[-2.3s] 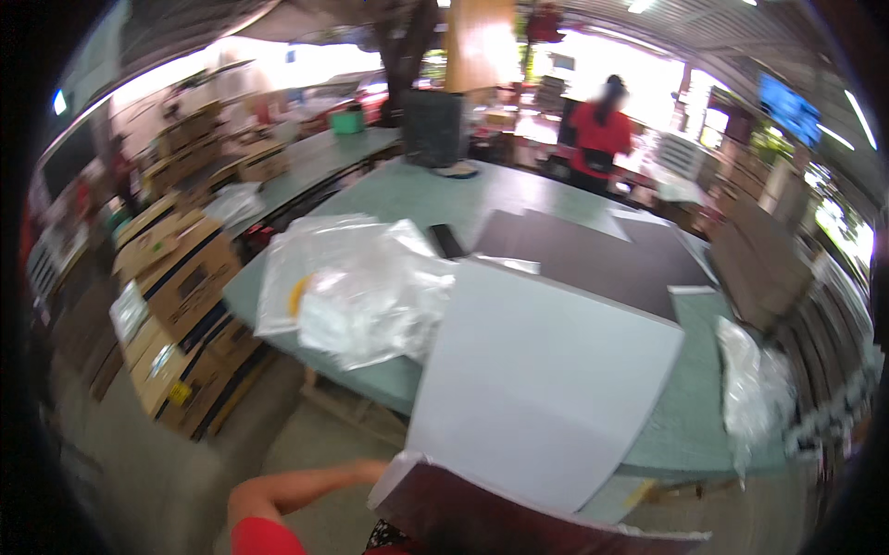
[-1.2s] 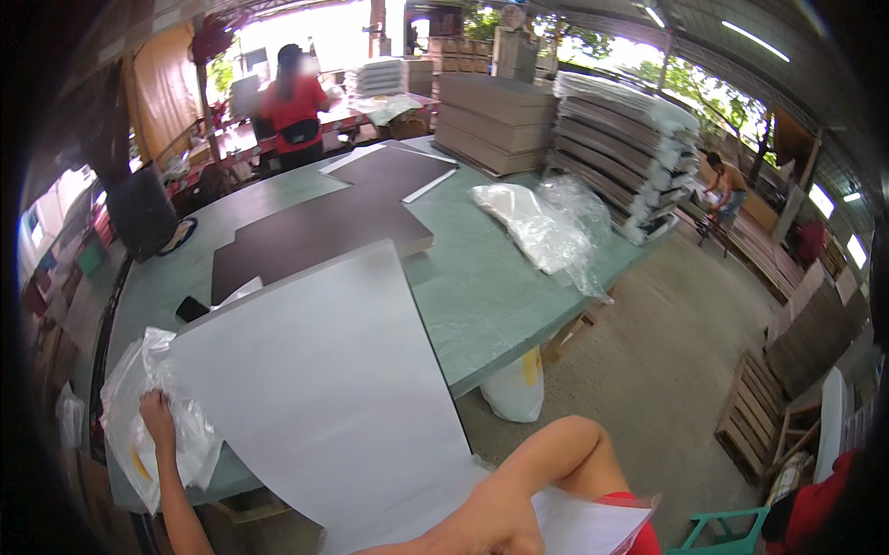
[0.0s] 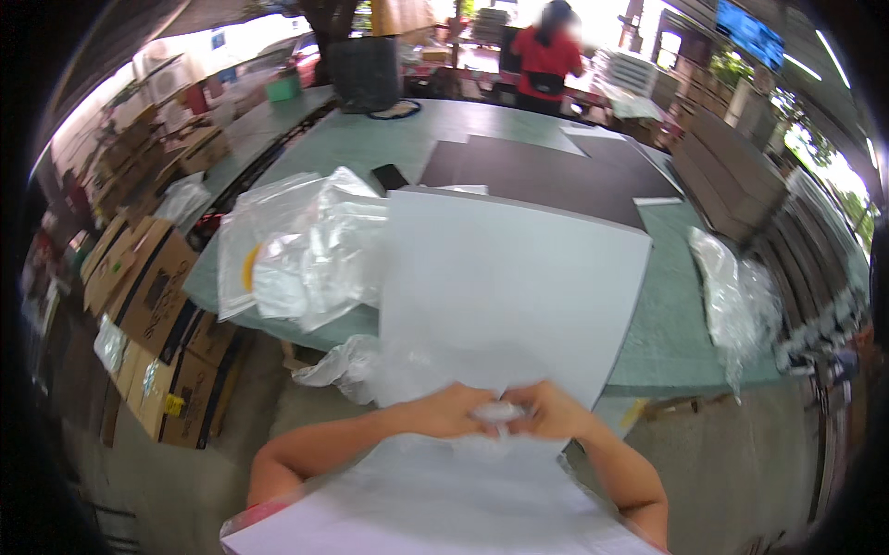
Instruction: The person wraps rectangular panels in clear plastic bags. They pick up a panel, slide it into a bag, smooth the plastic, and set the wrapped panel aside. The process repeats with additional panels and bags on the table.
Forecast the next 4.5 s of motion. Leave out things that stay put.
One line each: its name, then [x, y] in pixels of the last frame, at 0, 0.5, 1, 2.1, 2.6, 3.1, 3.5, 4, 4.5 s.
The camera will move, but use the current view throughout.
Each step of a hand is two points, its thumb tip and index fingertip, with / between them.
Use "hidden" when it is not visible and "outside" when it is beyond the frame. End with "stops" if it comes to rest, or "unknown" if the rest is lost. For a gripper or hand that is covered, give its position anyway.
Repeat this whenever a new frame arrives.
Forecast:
white-faced panel with black back: [503, 312] [503, 312] [503, 312] [503, 312] [503, 312] [503, 312] [506, 325] [502, 359] [478, 472]
clear plastic bag: [410, 377] [464, 377] [461, 365] [460, 440] [566, 415] [560, 351] [538, 234] [508, 353] [478, 469]
left hand: [495, 423]/[494, 396] [460, 353]/[446, 376] [483, 387]/[474, 384] [414, 434]/[410, 442] [416, 442]/[420, 421] [384, 386]/[378, 380] [360, 225]/[400, 186] [353, 346]/[369, 326] [363, 408]/[368, 408]
right hand: [519, 418]/[520, 405] [534, 392]/[537, 397] [531, 372]/[536, 386] [548, 484]/[542, 479] [624, 393]/[621, 383] [689, 297]/[694, 280] [662, 275]/[655, 242] [581, 425]/[578, 415] [621, 435]/[611, 434]

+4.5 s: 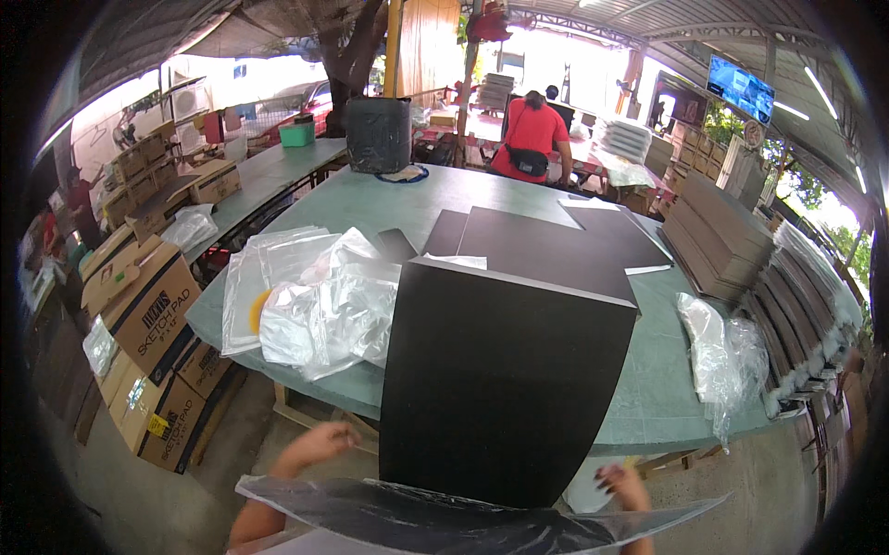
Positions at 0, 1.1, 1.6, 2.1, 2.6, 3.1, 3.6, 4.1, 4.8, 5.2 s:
white-faced panel with black back: [465, 522] [426, 519] [441, 528] [466, 540] stops
clear plastic bag: [465, 519] [419, 516] [437, 526] [466, 540] stops
clear plastic bag: hidden [347, 289] [356, 295] [334, 441] [487, 427] [472, 448] [458, 429] [451, 428] [433, 461] [452, 457]
left hand: [357, 455]/[361, 456] [396, 325]/[387, 325] [359, 252]/[347, 243] [427, 493]/[427, 480] [441, 385]/[441, 396] [439, 446]/[434, 430] [482, 404]/[479, 378] [485, 441]/[497, 423] [410, 405]/[409, 395] [376, 379]/[371, 377]
right hand: [606, 488]/[596, 488] [485, 550]/[472, 532] unknown

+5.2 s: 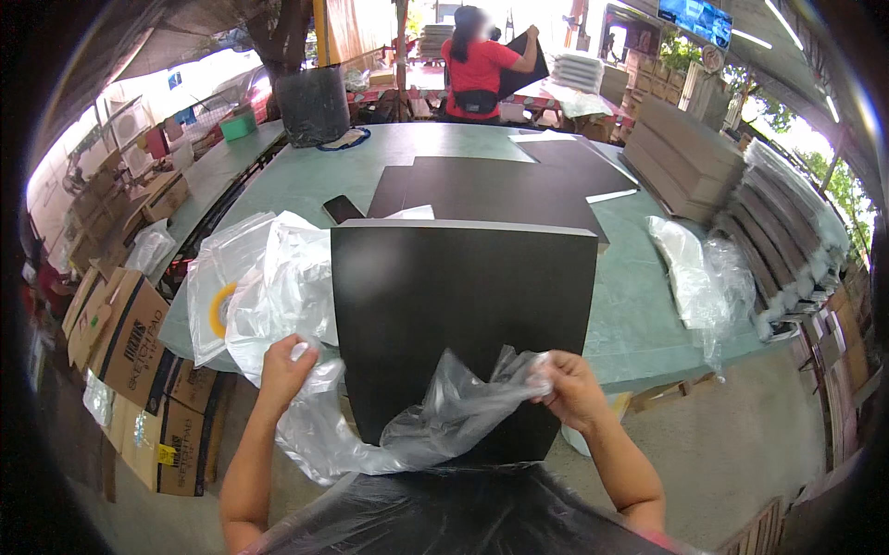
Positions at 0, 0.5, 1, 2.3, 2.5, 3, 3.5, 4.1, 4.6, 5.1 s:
black-faced panel with white back: [461, 333] [461, 333] [461, 333] [461, 333] [461, 333] [461, 333] [461, 333] [464, 351] [467, 374] [455, 404]
clear plastic bag: [417, 427] [420, 389] [396, 366] [481, 371] [513, 418] [485, 346] [503, 401] [464, 289] [473, 299] [458, 397]
left hand: [331, 358]/[326, 356] [336, 367]/[329, 360] [476, 400]/[472, 393] [381, 436]/[374, 434] [404, 478]/[411, 464] [369, 377]/[375, 363] [352, 453]/[344, 441] [323, 280]/[341, 248] [287, 278]/[292, 259] [372, 457]/[369, 453]
right hand: [548, 359]/[534, 375] [541, 361]/[539, 391] [511, 388]/[505, 369] [606, 369]/[603, 348] [598, 355]/[600, 326] [591, 374]/[596, 369] [633, 302]/[631, 277] [630, 280]/[616, 243] [654, 319]/[643, 300] [549, 467]/[549, 467]

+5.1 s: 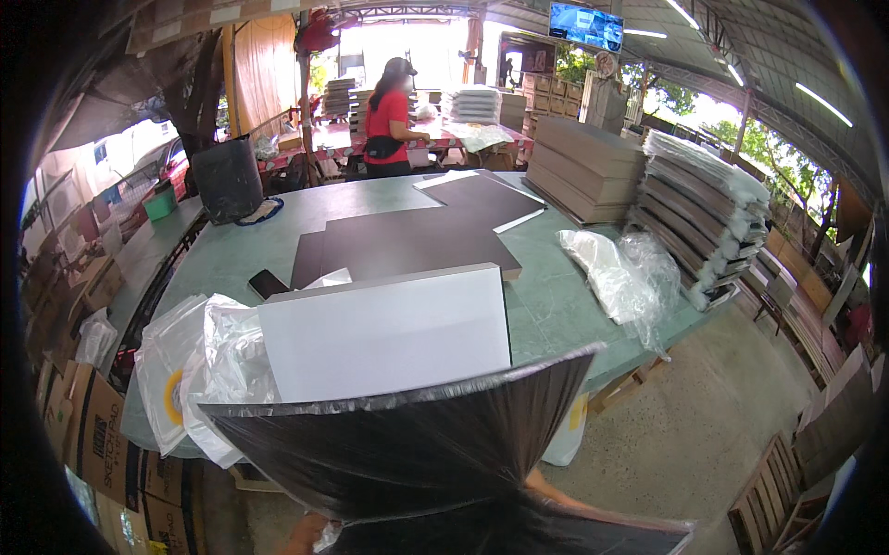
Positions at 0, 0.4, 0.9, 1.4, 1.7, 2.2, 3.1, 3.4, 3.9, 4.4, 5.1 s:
black-faced panel with white back: [410, 451] [454, 529] [446, 532] [436, 553] stops
clear plastic bag: [410, 444] [454, 529] [446, 532] [436, 553] stops
clear plastic bag: hidden [288, 509] [335, 508] [380, 455] [382, 464] [385, 462] [418, 458] [342, 481] [382, 474] [380, 474] [350, 439]
left hand: [347, 519]/[344, 516] [282, 498]/[297, 494] [389, 470]/[391, 463] [362, 447]/[347, 416] [350, 440]/[353, 429] [330, 439]/[334, 416] [227, 517]/[225, 512] [194, 455]/[184, 441] [398, 450]/[402, 446] [403, 450]/[393, 452] [400, 468]/[389, 452]
right hand: [522, 485]/[521, 485] [597, 425]/[550, 448] [456, 516]/[444, 502] [419, 457]/[400, 415] [465, 472]/[443, 447] [457, 456]/[449, 451] [584, 359]/[574, 361] [490, 408]/[485, 412] [425, 404]/[422, 428] [413, 427]/[416, 439] [438, 446]/[439, 435]

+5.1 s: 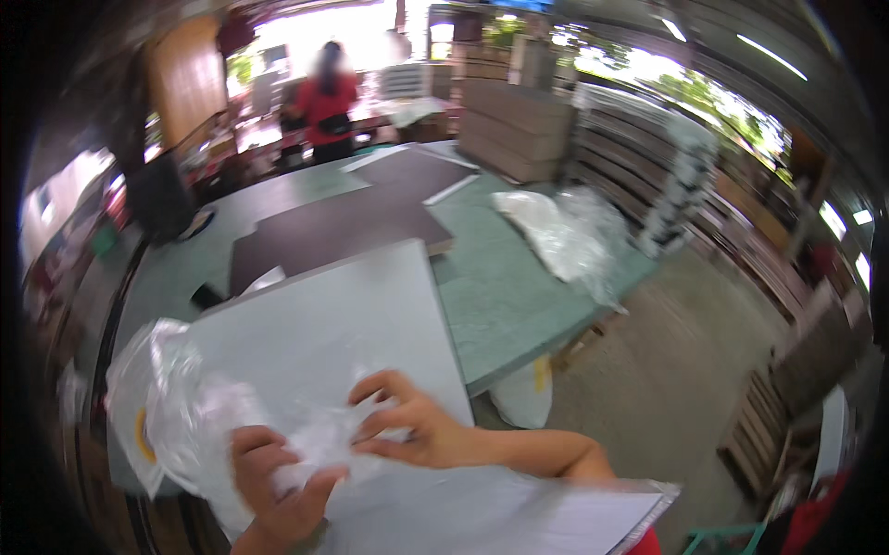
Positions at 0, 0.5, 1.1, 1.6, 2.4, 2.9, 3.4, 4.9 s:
white-faced panel with black back: [333, 368] [333, 368] [333, 368] [333, 368] [333, 368] [333, 368] [333, 368] [354, 391]
clear plastic bag: [306, 441] [349, 413] [359, 457] [367, 455] [369, 481] [343, 445] [393, 406] [324, 315]
left hand: [363, 465]/[349, 450] [424, 475]/[372, 429] [428, 479]/[415, 441] [344, 443]/[327, 416] [277, 461]/[278, 460] [266, 451]/[258, 439] [321, 517]/[313, 501] [191, 349]/[197, 317]
right hand: [395, 440]/[394, 429] [412, 435]/[409, 436] [408, 439]/[412, 437] [377, 409]/[390, 431] [502, 523]/[500, 518] [470, 480]/[451, 466] [492, 337]/[492, 320] [502, 272]/[475, 244]

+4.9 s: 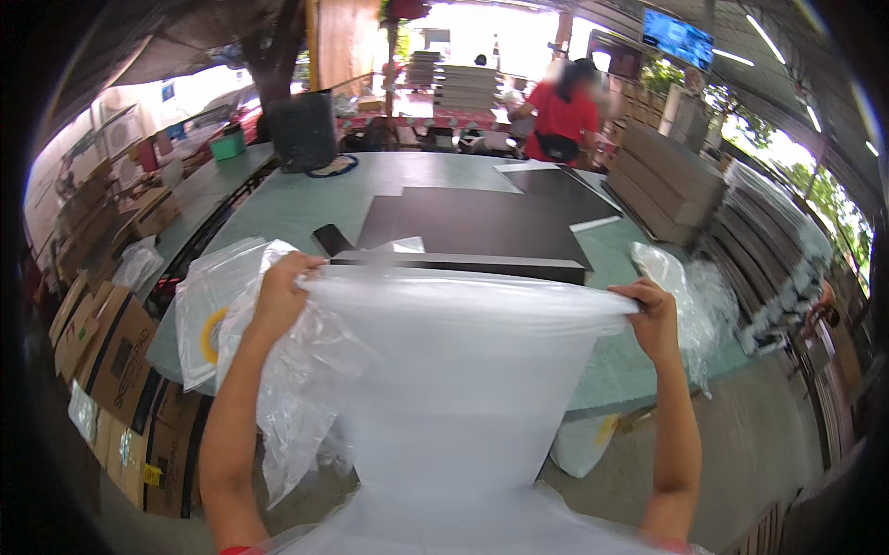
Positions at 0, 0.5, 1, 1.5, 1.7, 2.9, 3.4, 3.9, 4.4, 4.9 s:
white-faced panel with black back: [456, 382] [446, 416] [447, 529] [446, 528] [452, 543] stops
clear plastic bag: [458, 302] [447, 413] [447, 529] [446, 528] [452, 543] stops
clear plastic bag: hidden [301, 484] [322, 464] [342, 459] [382, 454] [403, 430] [414, 431] [402, 428] [425, 443] [420, 467]
left hand: [301, 287]/[321, 259] [345, 484]/[352, 468] [346, 518]/[360, 507] [443, 441]/[442, 437] [443, 400]/[449, 395] [394, 389]/[382, 387] [381, 398]/[375, 386] [342, 387]/[351, 379] [355, 421]/[368, 416] [469, 437]/[455, 437]
right hand: [625, 317]/[613, 283] [534, 480]/[530, 472] [642, 490]/[596, 509] [469, 501]/[462, 484] [431, 457]/[420, 441] [467, 479]/[457, 452] [487, 428]/[487, 430] [487, 409]/[501, 373] [478, 431]/[470, 424] [481, 408]/[473, 421]

